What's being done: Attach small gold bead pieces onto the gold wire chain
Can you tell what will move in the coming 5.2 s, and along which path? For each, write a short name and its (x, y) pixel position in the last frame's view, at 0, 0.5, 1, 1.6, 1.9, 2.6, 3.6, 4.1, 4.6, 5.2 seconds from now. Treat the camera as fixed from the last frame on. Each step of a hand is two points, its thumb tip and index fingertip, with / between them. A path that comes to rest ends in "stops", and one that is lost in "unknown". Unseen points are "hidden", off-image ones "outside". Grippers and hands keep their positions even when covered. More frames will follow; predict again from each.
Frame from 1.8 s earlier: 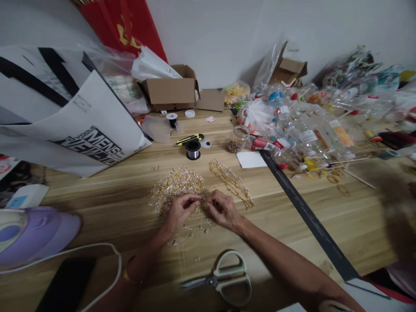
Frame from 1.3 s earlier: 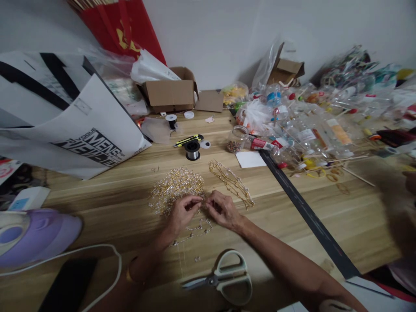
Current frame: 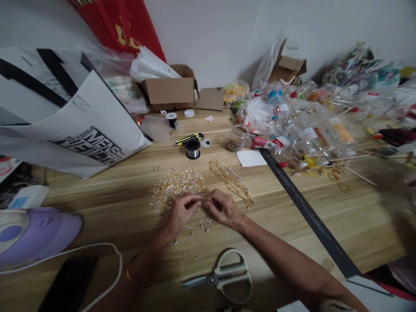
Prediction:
left hand: (200, 202)/(203, 200) (200, 202)/(203, 202) (199, 202)/(203, 201) (199, 202)/(202, 201) (199, 202)/(203, 201) (200, 203)/(204, 204) (202, 203)/(203, 208) (202, 201)/(202, 206) (204, 202)/(204, 206) (207, 208)/(207, 212)

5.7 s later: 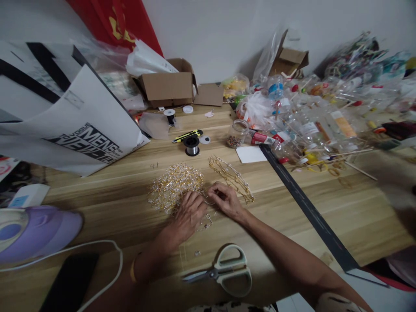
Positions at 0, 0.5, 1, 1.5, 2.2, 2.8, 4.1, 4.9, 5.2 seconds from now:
gold wire chain with beads: (202, 223) (202, 223) (200, 224) (194, 227) (194, 224) stops
left hand: (206, 209)/(205, 215) (207, 208)/(209, 211) (209, 210)/(207, 213) (154, 183)/(153, 187) (191, 198)/(193, 199) (192, 199)/(193, 203) (182, 189)/(185, 189) (173, 181)/(168, 180) (134, 178)/(139, 175)

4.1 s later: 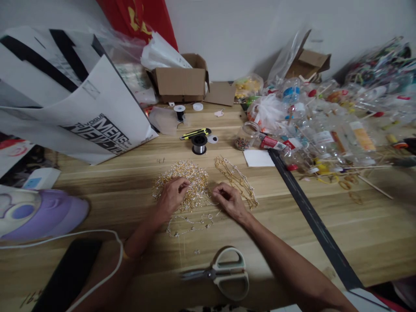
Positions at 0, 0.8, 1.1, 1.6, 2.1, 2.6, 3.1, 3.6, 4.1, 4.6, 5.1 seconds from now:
small gold bead piece: hidden hidden hidden hidden hidden (187, 181) (189, 183) (190, 184) (193, 184) (194, 185) (196, 187)
left hand: (187, 187)/(190, 187) (178, 178)/(174, 177) (141, 171)/(146, 169) (185, 181)/(187, 182) (188, 184)/(189, 187) (186, 183)/(186, 184) (188, 184)/(190, 184) (189, 185)/(191, 184) (191, 188)/(194, 185) (194, 187)/(196, 186) (198, 187)/(197, 190)
right hand: (213, 194)/(214, 197) (213, 194)/(214, 197) (213, 194)/(214, 197) (213, 194)/(214, 197) (213, 194)/(214, 197) (213, 194)/(214, 197) (213, 194)/(214, 197) (213, 194)/(214, 198) (213, 194)/(214, 197) (212, 194)/(212, 197) (202, 192)/(204, 195)

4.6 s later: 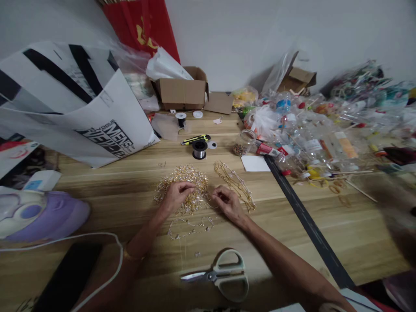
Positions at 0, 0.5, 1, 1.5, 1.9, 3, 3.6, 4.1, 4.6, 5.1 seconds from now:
right hand: (213, 197)/(213, 199) (204, 194)/(205, 197) stops

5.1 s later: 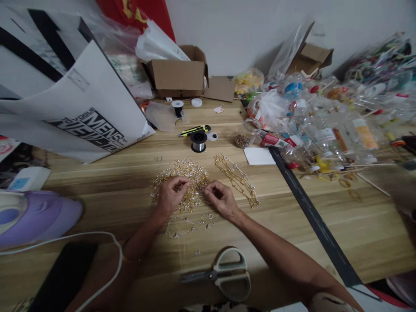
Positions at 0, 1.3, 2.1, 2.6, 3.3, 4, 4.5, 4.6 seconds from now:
small gold bead piece: (190, 182) (201, 189) (202, 190) (202, 190) (203, 190) (202, 188) stops
left hand: (189, 183)/(190, 185) (200, 192)/(202, 191) (201, 193)/(202, 192) (201, 193)/(202, 192) (201, 193)/(204, 191) (200, 191)/(202, 188) stops

